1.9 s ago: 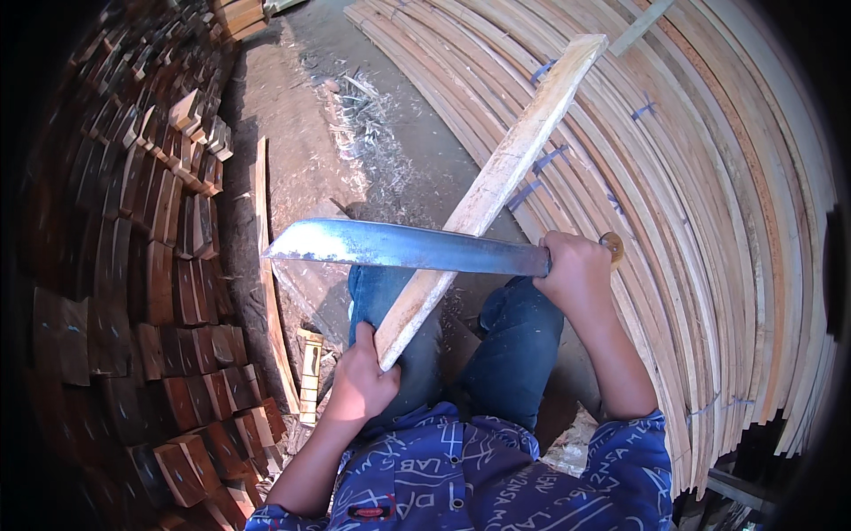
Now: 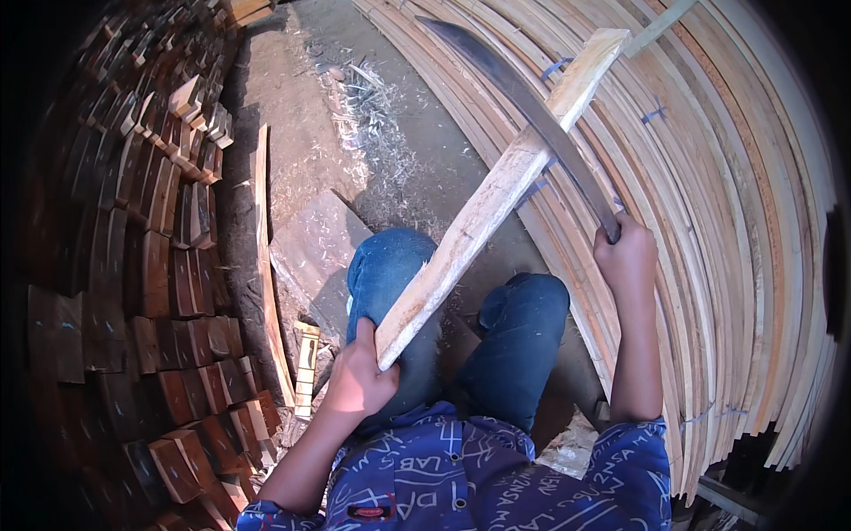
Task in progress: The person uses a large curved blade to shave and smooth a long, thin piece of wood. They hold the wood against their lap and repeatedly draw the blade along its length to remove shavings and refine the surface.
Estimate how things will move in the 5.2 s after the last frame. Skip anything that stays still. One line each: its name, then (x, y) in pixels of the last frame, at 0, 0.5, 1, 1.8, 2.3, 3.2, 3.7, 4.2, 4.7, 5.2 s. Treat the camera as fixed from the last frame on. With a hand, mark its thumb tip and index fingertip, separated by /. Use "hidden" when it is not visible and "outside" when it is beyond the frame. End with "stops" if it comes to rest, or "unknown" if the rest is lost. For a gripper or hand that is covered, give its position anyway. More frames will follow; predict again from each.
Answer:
large machete with wooden handle: (548, 129) (426, 241) (432, 242) (490, 147) (410, 211) (446, 248) (444, 251) (448, 182) (522, 177) (552, 190)
long pale wooden slat: (495, 199) (474, 187) (484, 195) (450, 184) (427, 167) (431, 177) (434, 176) (453, 170) (468, 197) (489, 195)
left hand: (382, 367)/(370, 335) (372, 361)/(370, 336) (379, 360)/(374, 333) (365, 351)/(367, 328) (341, 353)/(354, 329) (345, 340)/(352, 328) (356, 343)/(359, 326) (354, 342)/(354, 307) (358, 344)/(358, 322) (367, 347)/(360, 328)
right hand: (598, 236)/(607, 227) (520, 240)/(533, 233) (534, 245)/(547, 236) (551, 247)/(557, 236) (468, 303)/(474, 294) (509, 314)/(523, 318) (513, 322)/(520, 324) (465, 313)/(483, 316) (512, 296)/(523, 299) (528, 289)/(541, 296)

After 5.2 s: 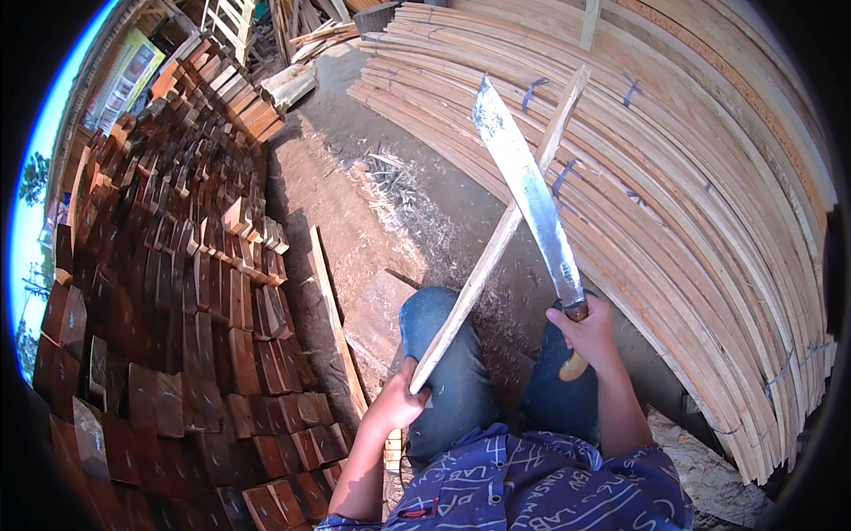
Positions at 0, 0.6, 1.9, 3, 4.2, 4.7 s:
large machete with wooden handle: (543, 220) (533, 226) (443, 291) (558, 147) (485, 259) (643, 137)
long pale wooden slat: (497, 243) (509, 253) (504, 234) (503, 244) (492, 227) (478, 208)
right hand: (548, 312)/(564, 315) (554, 309)/(564, 300) (535, 322)/(540, 310) (613, 213)/(618, 214) (580, 245)/(581, 233) (678, 209)/(682, 213)

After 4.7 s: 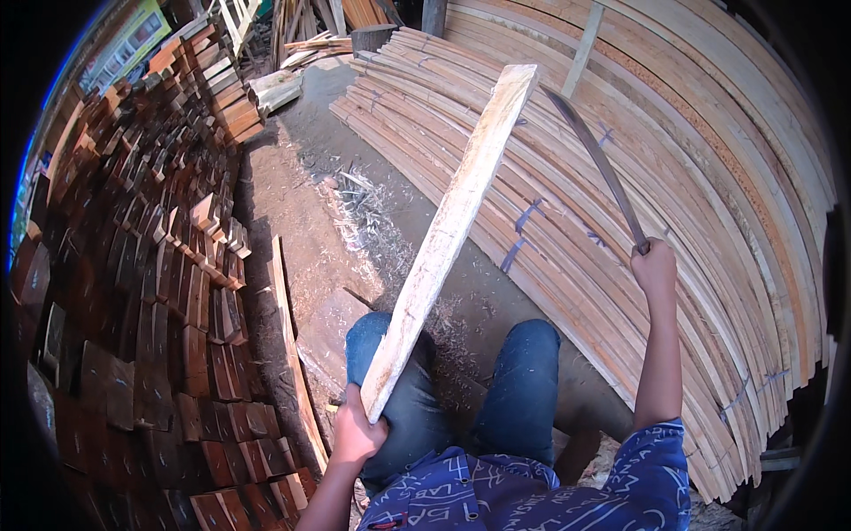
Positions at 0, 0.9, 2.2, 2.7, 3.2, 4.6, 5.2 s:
large machete with wooden handle: (612, 182) (541, 309) (448, 263) (425, 288) (479, 239) (511, 209) (405, 293)
long pale wooden slat: (448, 234) (462, 271) (489, 266) (483, 273) (472, 272) (471, 267) (465, 264)
left hand: (375, 417)/(360, 397) (376, 423)/(385, 404) (387, 405)/(393, 396) (390, 406)/(394, 398) (388, 408)/(389, 397) stops
right hand: (638, 249)/(642, 253) (540, 365)/(547, 373) (492, 350)/(517, 357) (485, 341)/(520, 332) (515, 304)/(546, 309) (531, 288)/(556, 297) (489, 342)/(501, 339)

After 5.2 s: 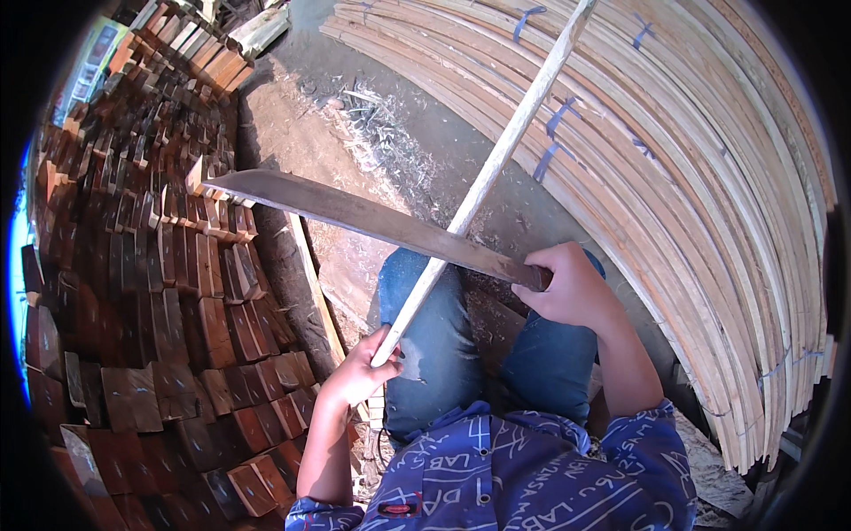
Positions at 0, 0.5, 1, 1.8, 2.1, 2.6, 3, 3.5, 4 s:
large machete with wooden handle: (406, 232) (476, 168) (494, 121) (515, 135) (503, 152) (498, 154) (491, 156) (518, 145) (563, 143)
long pale wooden slat: (484, 183) (473, 184) (501, 203) (498, 201) (492, 197) (487, 189) (489, 193) stops
right hand: (515, 289)/(530, 284) (520, 280)/(534, 258) (539, 217)/(544, 194) (571, 239)/(574, 213) (569, 259)/(573, 232) (573, 258)/(576, 228) (575, 258)/(577, 229) (575, 252)/(576, 227) (572, 256)/(575, 238)

